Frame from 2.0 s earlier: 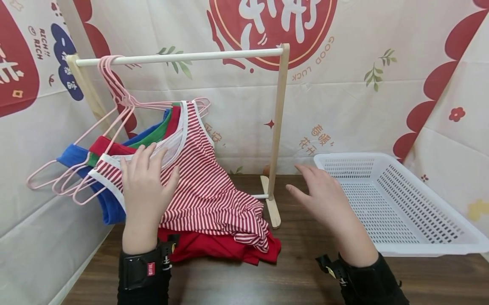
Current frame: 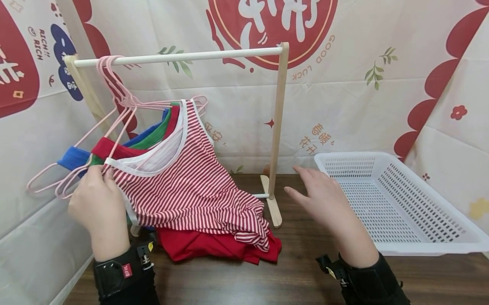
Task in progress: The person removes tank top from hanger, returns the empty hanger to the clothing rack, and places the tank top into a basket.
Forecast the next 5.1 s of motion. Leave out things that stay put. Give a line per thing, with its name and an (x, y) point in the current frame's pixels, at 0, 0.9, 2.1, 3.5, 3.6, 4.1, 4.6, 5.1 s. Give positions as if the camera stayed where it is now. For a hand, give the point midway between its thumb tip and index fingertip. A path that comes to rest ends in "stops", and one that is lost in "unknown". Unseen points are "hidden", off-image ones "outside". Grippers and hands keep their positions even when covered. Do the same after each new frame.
red and white striped tank top: (189, 185) (197, 172) (209, 180) (228, 201) (230, 202) (238, 205) (242, 207) (246, 208)
pink wire hanger: (141, 123) (152, 107) (180, 123) (239, 149) (242, 151) (259, 158) (280, 167) (293, 172)
left hand: (113, 170) (122, 160) (134, 163) (182, 167) (184, 168) (199, 171) (218, 177) (228, 181)
right hand: (296, 176) (299, 173) (307, 165) (311, 162) (312, 162) (316, 164) (312, 166) (313, 167)

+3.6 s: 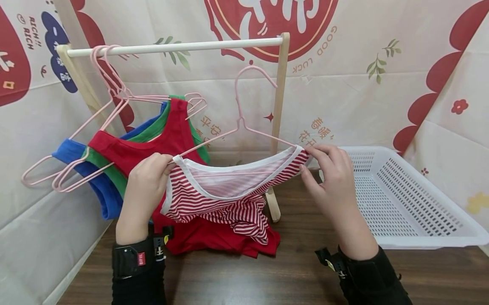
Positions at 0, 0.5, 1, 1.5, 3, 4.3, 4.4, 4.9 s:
red and white striped tank top: (229, 197) (237, 201) (241, 202) (245, 204) (241, 201) (241, 208) stops
pink wire hanger: (241, 146) (259, 153) (280, 162) (293, 167) (303, 163) (285, 164) (277, 162) (256, 152)
left hand: (182, 162) (197, 166) (217, 172) (227, 176) (207, 167) (205, 170) (199, 168) (180, 164)

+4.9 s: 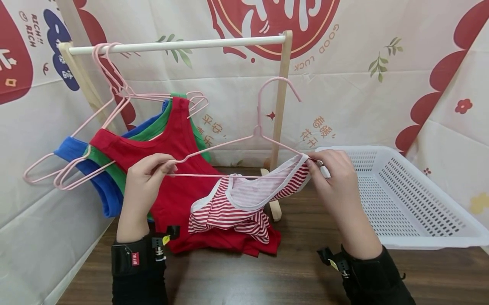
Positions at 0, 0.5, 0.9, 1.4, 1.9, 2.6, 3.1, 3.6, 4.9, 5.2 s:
pink wire hanger: (258, 151) (241, 147) (230, 145) (222, 142) (212, 137) (200, 133) (202, 129) (207, 116) (249, 94) (254, 99)
left hand: (182, 162) (167, 161) (158, 161) (152, 161) (145, 162) (135, 162) (136, 158) (150, 154) (208, 130) (212, 136)
right hand: (315, 159) (316, 159) (319, 156) (323, 155) (323, 161) (317, 163) (315, 163) (311, 165) (303, 168) (304, 170)

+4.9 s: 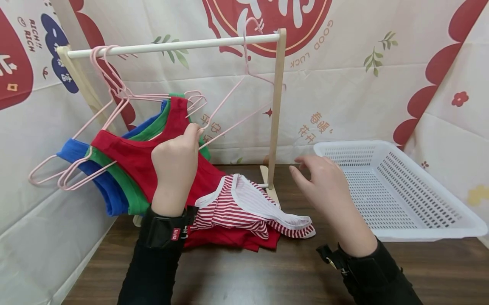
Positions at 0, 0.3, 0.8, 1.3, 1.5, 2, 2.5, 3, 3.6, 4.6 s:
red and white striped tank top: (243, 210) (243, 210) (243, 210) (243, 210) (243, 210) (243, 210) (243, 210) (243, 210) (229, 209) (262, 197)
pink wire hanger: (246, 93) (251, 98) (255, 102) (261, 101) stops
left hand: (205, 130) (210, 135) (215, 140) (218, 147) (216, 149) (220, 167) (223, 184) (223, 190) (222, 190) (230, 181)
right hand: (300, 165) (301, 166) (299, 168) (295, 168) (291, 170) (270, 189) (251, 210) (247, 215) (258, 209) (286, 179)

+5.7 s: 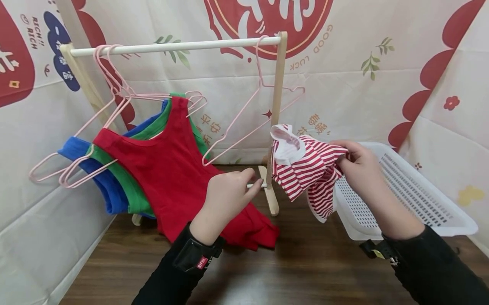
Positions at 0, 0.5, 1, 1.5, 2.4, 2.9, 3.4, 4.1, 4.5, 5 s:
red and white striped tank top: (307, 168) (343, 159) (370, 164) (376, 178) (379, 196) (375, 201) (363, 205) (353, 201) (353, 201) (373, 209)
left hand: (261, 182) (274, 181) (278, 184) (281, 185) (282, 187) (281, 188) (280, 190) (279, 192) (278, 193) (272, 194)
right hand: (339, 149) (378, 142) (410, 147) (412, 163) (412, 182) (402, 186) (379, 195) (357, 215) (356, 214) (352, 205)

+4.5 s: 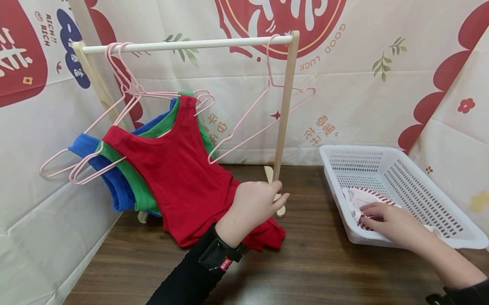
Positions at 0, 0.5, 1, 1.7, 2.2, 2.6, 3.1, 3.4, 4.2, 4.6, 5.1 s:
red and white striped tank top: (365, 204) (386, 213) stops
left hand: (287, 195) (280, 196) (273, 196) (251, 175) (226, 160) (200, 150) (188, 149) (179, 151) (159, 146) (150, 146) (139, 144)
right hand: (366, 218) (363, 209) (340, 193) (310, 176) (301, 166) (300, 166) (302, 166) (298, 168) (293, 171) (293, 171) unknown

